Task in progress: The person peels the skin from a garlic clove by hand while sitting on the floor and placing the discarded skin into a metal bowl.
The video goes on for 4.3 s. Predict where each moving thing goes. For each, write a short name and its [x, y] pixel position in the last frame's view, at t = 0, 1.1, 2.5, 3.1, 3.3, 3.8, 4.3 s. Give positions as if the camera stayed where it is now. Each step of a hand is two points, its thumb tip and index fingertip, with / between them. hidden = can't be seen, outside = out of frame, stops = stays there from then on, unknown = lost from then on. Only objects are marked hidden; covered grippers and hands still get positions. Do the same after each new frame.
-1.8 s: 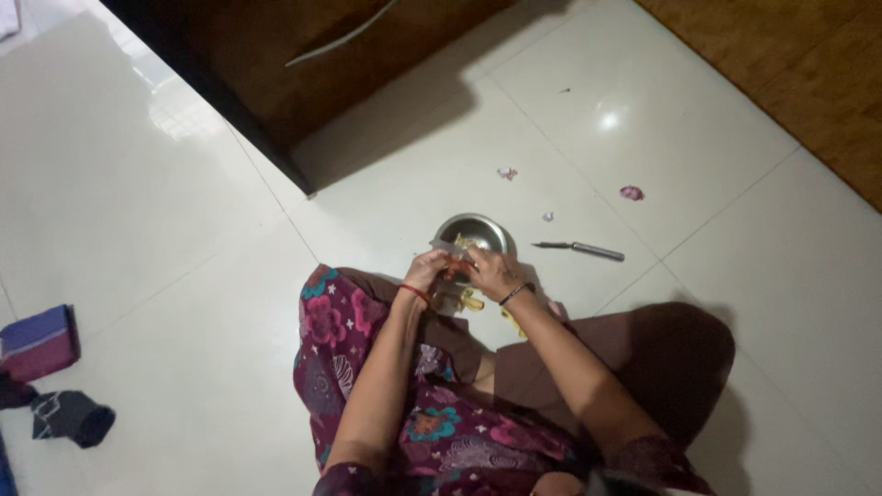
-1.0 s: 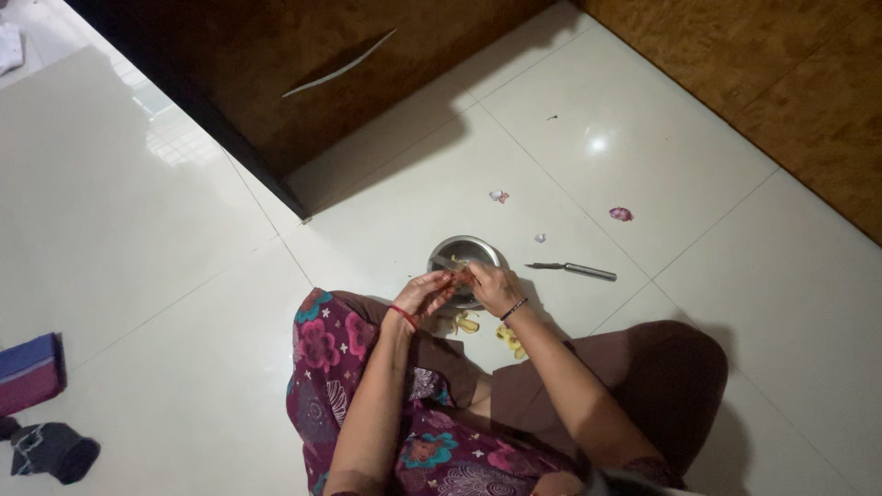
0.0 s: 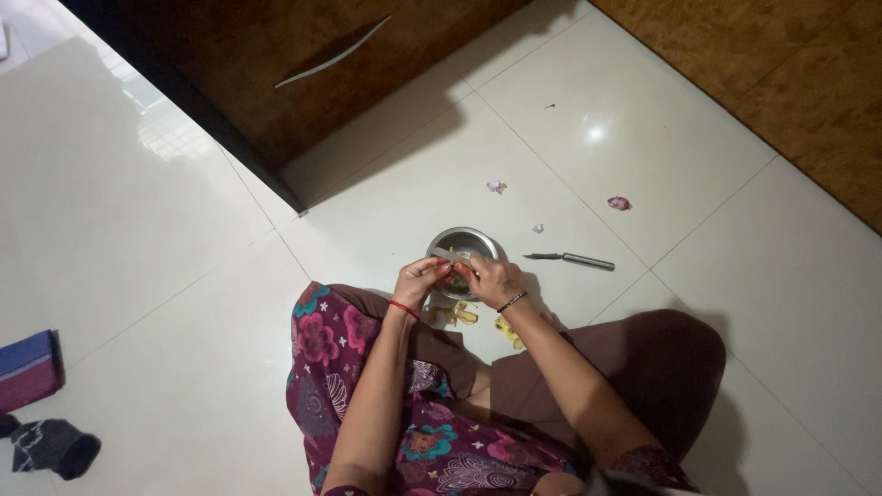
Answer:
kitchen knife with black handle: [453, 258] [451, 260] [446, 266] [452, 279] [453, 280] [467, 282] [528, 197]
pale yellow vegetable piece (garlic clove): [446, 266] [448, 270] [445, 273] [445, 269] [445, 269] [436, 250] [448, 246]
left hand: [444, 268]/[447, 262] [446, 270]/[449, 267] [452, 270]/[452, 272] [448, 271]/[445, 259] [447, 269]/[447, 258] [432, 256]/[434, 247] [439, 251]/[445, 244]
right hand: [459, 268]/[473, 260] [455, 273]/[469, 261] [458, 277]/[467, 273] [444, 286]/[462, 268] [445, 288]/[464, 270] [459, 297]/[478, 282] [532, 211]/[537, 216]

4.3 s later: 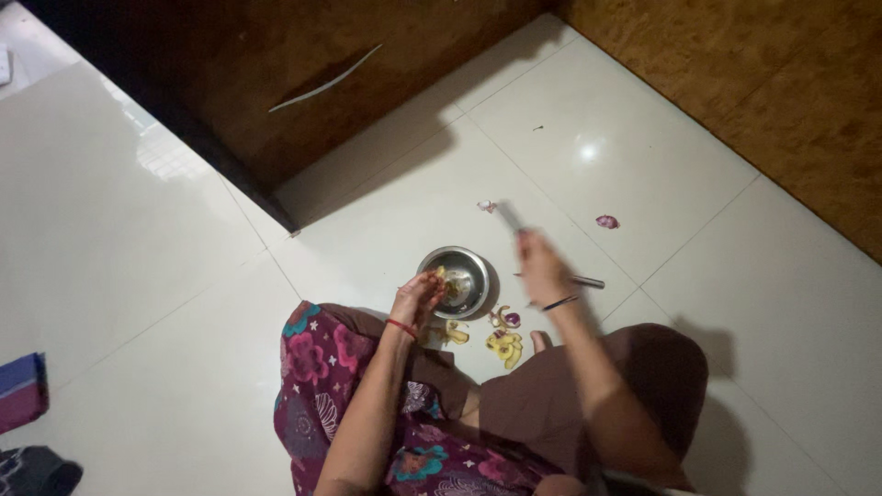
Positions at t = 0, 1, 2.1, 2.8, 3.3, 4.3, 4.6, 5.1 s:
kitchen knife with black handle: [517, 225] [453, 261] [446, 284] [442, 289] [448, 285] [448, 278] [445, 280] [443, 284]
pale yellow vegetable piece (garlic clove): [440, 273] [441, 282] [439, 295] [440, 301] [443, 299] stops
left hand: [430, 278]/[437, 271] [440, 284]/[442, 281] [434, 289]/[439, 289] [437, 296]/[442, 297] [437, 296]/[447, 291] [436, 291]/[441, 286] [438, 293]/[443, 286] [442, 295]/[445, 290]
right hand: [521, 238]/[526, 243] [450, 277]/[454, 275] [449, 293]/[459, 286] [445, 300]/[456, 293] [453, 295]/[462, 299] [457, 286]/[452, 297] [451, 289]/[453, 297] [449, 290]/[447, 302]

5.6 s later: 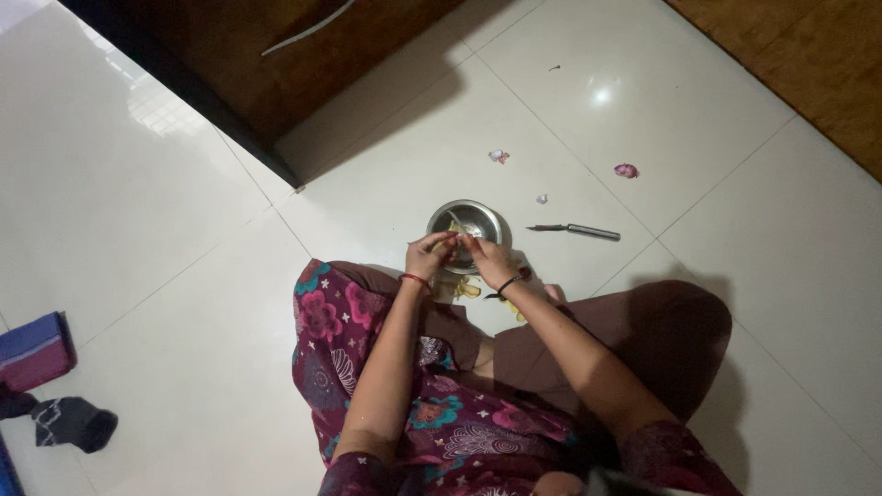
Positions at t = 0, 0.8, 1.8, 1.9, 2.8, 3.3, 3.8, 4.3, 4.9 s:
kitchen knife with black handle: [462, 229] [459, 230] [458, 229] [458, 231] [482, 231] [479, 230] [468, 224] [461, 228] [458, 230]
right hand: [467, 237]/[465, 244] [467, 235]/[463, 243] [465, 234]/[463, 246] [464, 236]/[462, 249] [473, 234]/[490, 243] [481, 239]/[479, 228] [468, 233]/[477, 238] [465, 236]/[469, 252] [464, 236]/[464, 247]

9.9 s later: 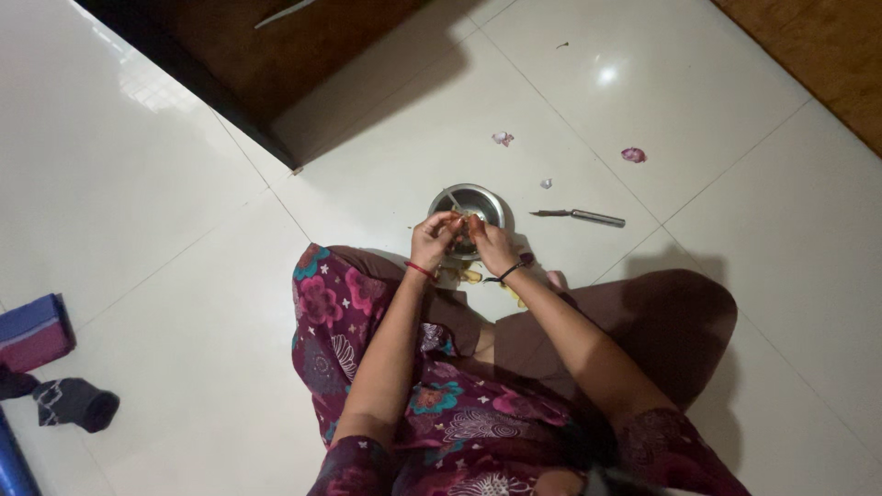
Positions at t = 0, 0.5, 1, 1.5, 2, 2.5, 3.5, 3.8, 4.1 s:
kitchen knife with black handle: [459, 208] [461, 211] [459, 212] [459, 214] [458, 214] [454, 217] [461, 210] [473, 209] [480, 206]
left hand: [458, 223]/[459, 217] [457, 222]/[459, 217] [456, 224]/[458, 217] [456, 225]/[459, 219] [455, 225]/[458, 221] [458, 228]/[458, 221] [454, 224]/[454, 215] [452, 222]/[456, 204] [447, 226]/[445, 195]
right hand: [476, 218]/[476, 241] [472, 220]/[474, 235] [466, 221]/[469, 230] [467, 223]/[468, 232] [467, 221]/[472, 239] [463, 225]/[478, 249] [473, 219]/[490, 231] [465, 223]/[488, 223] [470, 217]/[487, 212]

